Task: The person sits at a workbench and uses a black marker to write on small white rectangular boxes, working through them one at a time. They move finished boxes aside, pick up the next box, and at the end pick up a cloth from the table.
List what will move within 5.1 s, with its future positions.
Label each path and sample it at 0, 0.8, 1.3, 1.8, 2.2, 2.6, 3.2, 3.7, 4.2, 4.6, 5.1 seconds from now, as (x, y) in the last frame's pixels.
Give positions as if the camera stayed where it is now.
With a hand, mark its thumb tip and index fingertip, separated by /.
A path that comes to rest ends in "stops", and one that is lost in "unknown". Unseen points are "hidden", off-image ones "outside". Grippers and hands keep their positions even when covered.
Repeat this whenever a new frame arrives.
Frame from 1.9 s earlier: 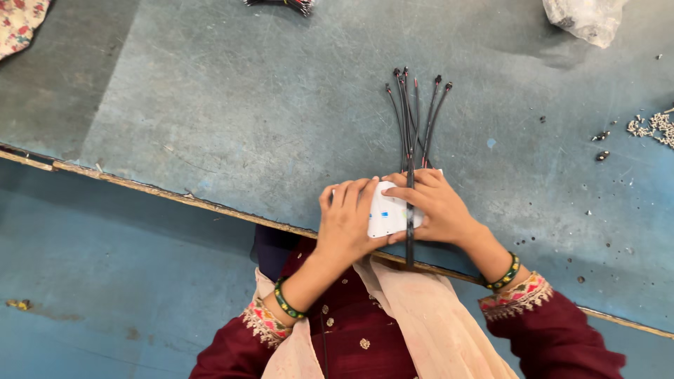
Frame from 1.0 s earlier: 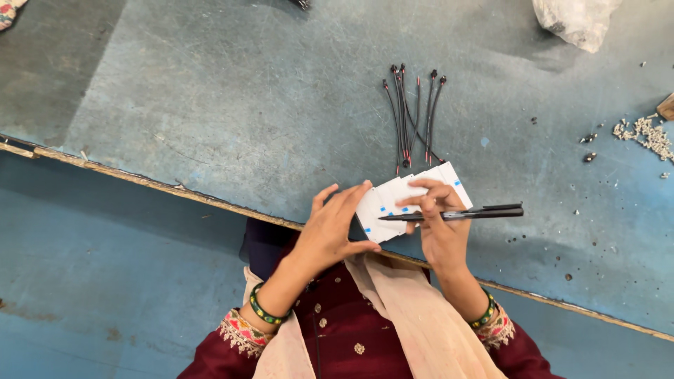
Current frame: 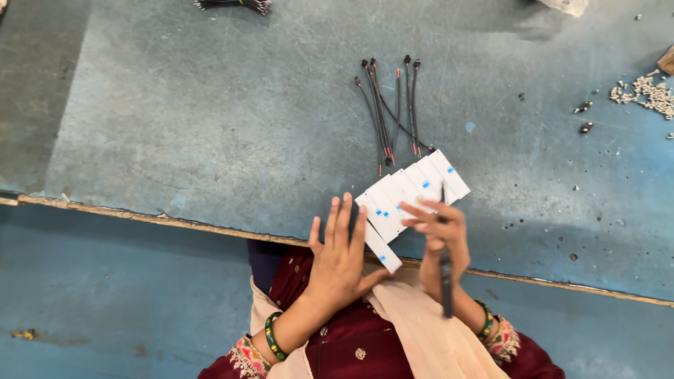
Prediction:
black marker: (445, 256) (404, 236) (401, 236) (398, 236) (401, 236) (427, 201) (459, 159) (439, 168) (420, 179) (403, 175) (402, 180)
bunch of small white boxes with black cables: (415, 195) (412, 191) (411, 193) (412, 191) (416, 192) (426, 181) (428, 172) (413, 177) (399, 187) (384, 183) (384, 185)
small white rectangular box: (380, 247) (358, 225) (357, 227) (358, 229) (358, 229) (368, 218) (394, 197) hidden hidden hidden hidden
left hand: (388, 274)/(360, 208) (374, 288)/(372, 231) (367, 258)/(344, 200) (372, 260)/(369, 207) (355, 247)/(346, 194) (381, 242)/(356, 174) (409, 219)/(395, 172) (406, 218)/(387, 169) (397, 223)/(377, 172) (378, 217)/(360, 168) (377, 217)/(363, 171)
right hand: (438, 242)/(425, 222) (367, 248)/(379, 221) (363, 253)/(378, 218) (364, 252)/(386, 202) (362, 255)/(389, 198) (427, 209)/(445, 164) (424, 165)/(426, 129) (404, 180)/(410, 150) (393, 191)/(398, 167) (376, 183)/(382, 162) (376, 182)/(382, 162)

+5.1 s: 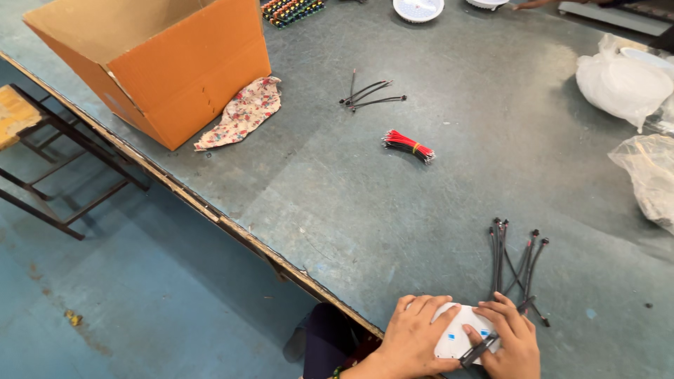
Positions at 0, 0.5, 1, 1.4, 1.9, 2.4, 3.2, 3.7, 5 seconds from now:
black marker: (493, 336) (490, 324) (509, 330) (493, 333) (505, 329) (497, 333) (468, 325) (468, 328) (470, 331)
bunch of small white boxes with black cables: (467, 333) (465, 324) (463, 328) (450, 327) (450, 324) (436, 318) (422, 320) (419, 316) (436, 329)
small white rectangular box: hidden hidden (403, 314) (395, 316) (389, 313) (374, 312) (369, 310) (361, 312) (374, 346)
left hand: (456, 364)/(456, 308) (460, 364)/(451, 294) (467, 367)/(484, 308) (460, 370)/(479, 323) (473, 378)/(485, 314) (452, 363)/(470, 333) (449, 364)/(461, 315) (439, 360)/(438, 340) (439, 337)/(447, 294)
right hand: (463, 326)/(476, 308) (459, 318)/(472, 297) (481, 306)/(484, 288) (472, 314)/(477, 294) (488, 313)/(489, 288) (484, 313)/(482, 293) (449, 312)/(459, 303) (448, 316)/(456, 307) (442, 322)/(455, 299)

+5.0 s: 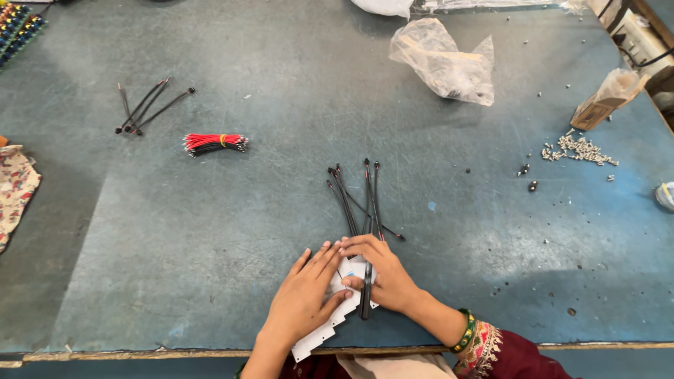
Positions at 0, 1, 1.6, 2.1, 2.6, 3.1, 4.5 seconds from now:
black marker: (368, 274) (389, 267) (397, 263) (382, 275) (382, 268) (377, 273) (369, 273)
bunch of small white boxes with black cables: (342, 291) (353, 286) (357, 285) (357, 285) (356, 287) (357, 288) (351, 288)
small white rectangular box: (298, 344) (322, 337) (326, 333) (327, 338) stops
left hand: (350, 294)/(339, 252) (311, 283)/(322, 258) (349, 341)/(308, 276) (370, 315)/(349, 280) (365, 304)/(342, 268) (372, 309)/(347, 264) (359, 306)/(341, 264)
right hand: (342, 282)/(343, 255) (366, 268)/(353, 240) (372, 276)/(363, 239) (362, 277)/(356, 266) (360, 276)/(358, 265) (367, 282)/(358, 272) (359, 283)/(355, 273)

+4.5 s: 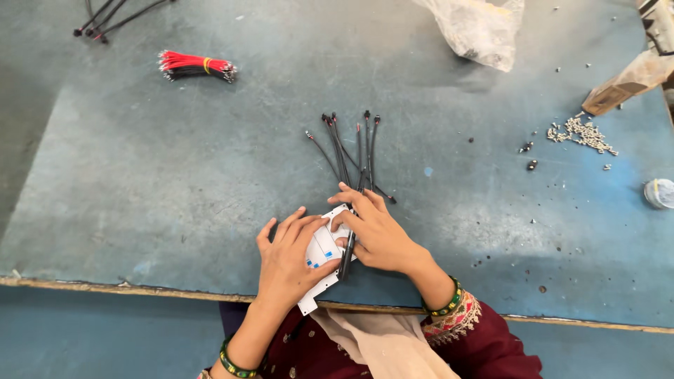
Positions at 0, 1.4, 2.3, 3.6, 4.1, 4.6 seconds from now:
black marker: (352, 232) (415, 211) (415, 238) (408, 307) (411, 319) (413, 319)
bunch of small white boxes with black cables: (332, 244) (345, 238) (364, 232) stops
small white rectangular box: (302, 294) (297, 287) (336, 273) (343, 274) (348, 279) (348, 280)
left hand: (337, 263)/(324, 220) (321, 236)/(320, 219) (330, 282)/(310, 243) (342, 286)/(326, 259) (342, 291)/(327, 267) (343, 291)/(326, 268)
right hand: (341, 240)/(338, 231) (394, 212)/(387, 192) (413, 222)/(371, 225) (343, 277)/(351, 276) (346, 282)/(356, 283) (348, 283)/(357, 282)

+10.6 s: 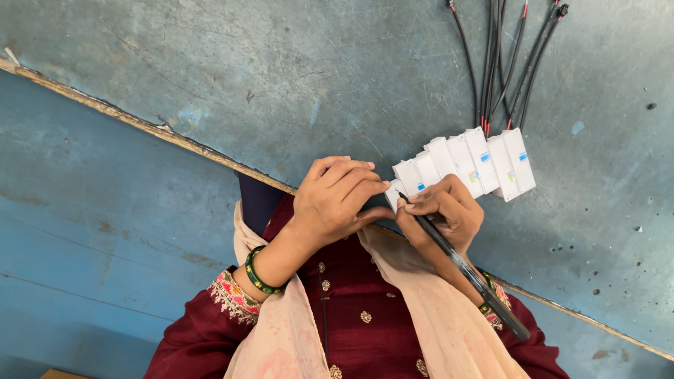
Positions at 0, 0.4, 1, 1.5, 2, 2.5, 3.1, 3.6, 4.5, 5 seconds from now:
black marker: (462, 265) (485, 256) (478, 246) stops
left hand: (391, 211)/(383, 182) (394, 214)/(385, 176) (394, 217)/(392, 172) stops
right hand: (400, 201)/(414, 209) (417, 197)/(433, 206) (407, 187)/(422, 197) (406, 190)/(420, 198) (409, 190)/(423, 198) stops

